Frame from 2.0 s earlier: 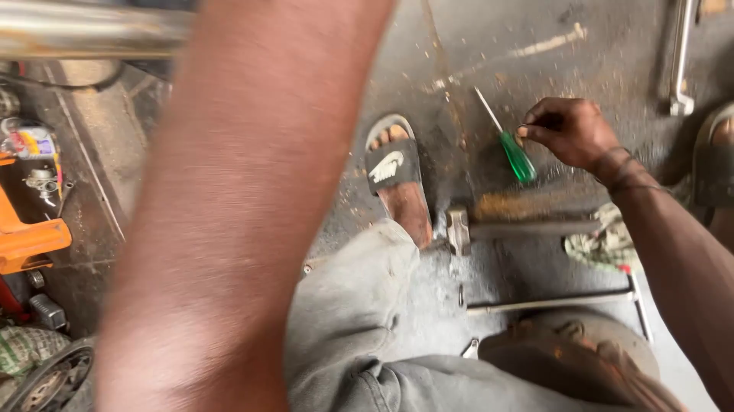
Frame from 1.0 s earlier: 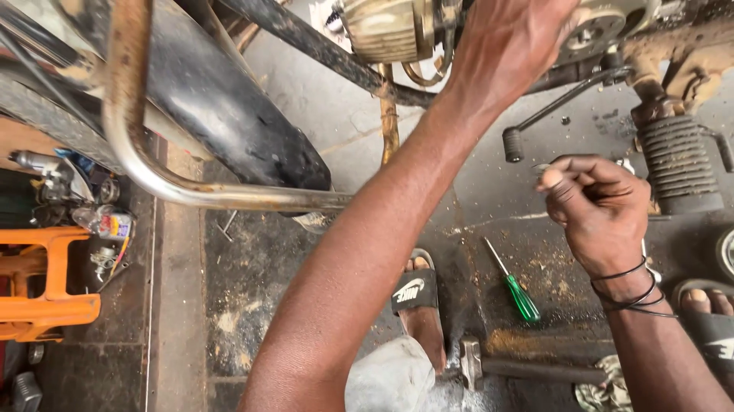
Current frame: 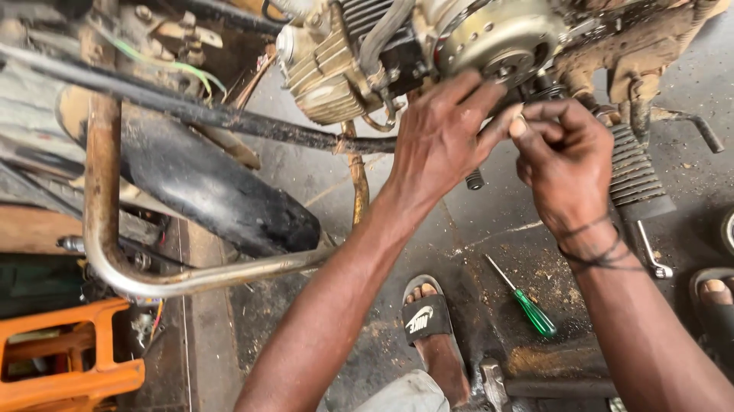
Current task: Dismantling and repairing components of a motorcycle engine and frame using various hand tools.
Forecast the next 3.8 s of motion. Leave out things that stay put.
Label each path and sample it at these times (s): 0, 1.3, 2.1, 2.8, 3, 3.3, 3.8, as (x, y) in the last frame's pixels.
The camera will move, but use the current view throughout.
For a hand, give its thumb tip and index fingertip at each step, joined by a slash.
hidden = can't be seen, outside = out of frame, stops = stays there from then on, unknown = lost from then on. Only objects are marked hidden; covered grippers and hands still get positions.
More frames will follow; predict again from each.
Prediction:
small metal washer: (522, 116) (486, 69) (501, 61) stops
left hand: (508, 107)/(497, 91) (486, 57)/outside (494, 64)/(474, 3) (498, 73)/(479, 8) (498, 70)/(480, 5) (497, 67)/(480, 4) (494, 81)/(483, 12)
right hand: (518, 125)/(523, 116) (494, 67)/(505, 62) (506, 59)/(514, 69) (513, 59)/(521, 74) (514, 54)/(521, 76) (513, 64)/(525, 76) (511, 63)/(530, 66)

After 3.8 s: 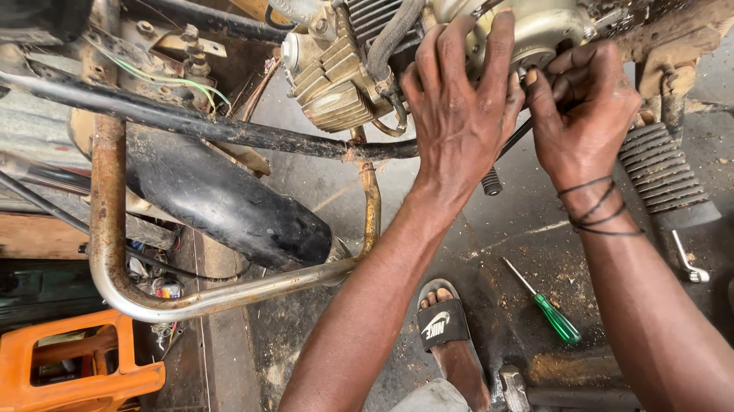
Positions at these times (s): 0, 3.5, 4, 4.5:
right hand: (539, 66)/(561, 69) (578, 83)/(567, 104) (589, 78)/(575, 97) (570, 82)/(561, 102)

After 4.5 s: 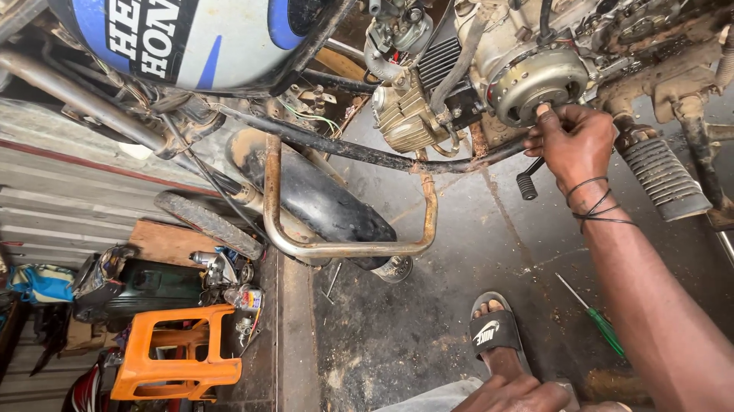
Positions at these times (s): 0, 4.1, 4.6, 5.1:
right hand: (540, 108)/(538, 123) (535, 109)/(521, 122) (534, 118)/(528, 127) (547, 260)/(557, 258)

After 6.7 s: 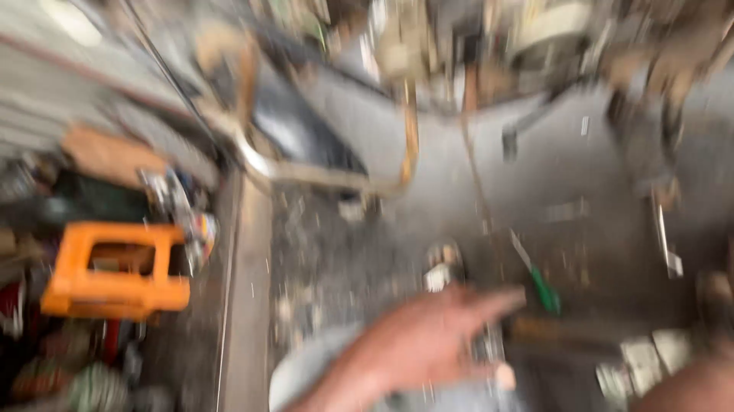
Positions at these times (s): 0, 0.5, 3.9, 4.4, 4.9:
brass-toned hex nut: hidden (466, 252) (542, 76) (542, 72) (536, 83)
left hand: (501, 378)/(517, 294) (495, 402)/(500, 302) unknown
right hand: (695, 306)/(683, 308) (465, 255)/(460, 247) (539, 78)/(532, 93) (545, 71)/(530, 87) (512, 162)/(492, 171)

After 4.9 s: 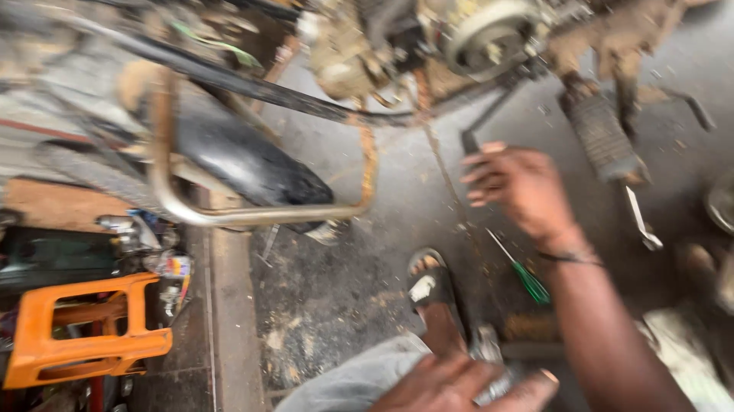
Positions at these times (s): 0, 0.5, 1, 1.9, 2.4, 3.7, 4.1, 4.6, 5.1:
long silver ring spanner: (634, 206) (630, 198) (628, 195) outside (595, 184) (627, 152) (636, 179) (613, 170) (579, 78)
left hand: outside/(547, 377) outside/(554, 389) outside/(527, 360) outside (507, 164)/(459, 142) (459, 43)/(480, 68) (462, 46)/(481, 70) (462, 49)/(486, 64) (452, 57)/(484, 56)
right hand: (493, 150)/(474, 162) (610, 198)/(629, 192) (605, 220)/(647, 205) (433, 313)/(415, 299) (590, 194)/(563, 208) (615, 191)/(587, 201) (625, 197)/(596, 209) (665, 187)/(663, 182) (600, 39)/(590, 47)

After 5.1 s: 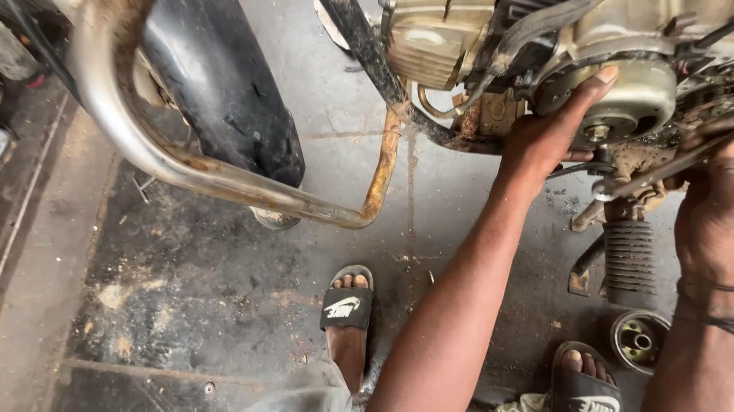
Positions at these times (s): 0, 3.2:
long silver ring spanner: (671, 167) (627, 119)
left hand: (602, 80)/(574, 91) (596, 83)/(608, 63)
right hand: (728, 148)/(701, 147) (632, 131)/(606, 133)

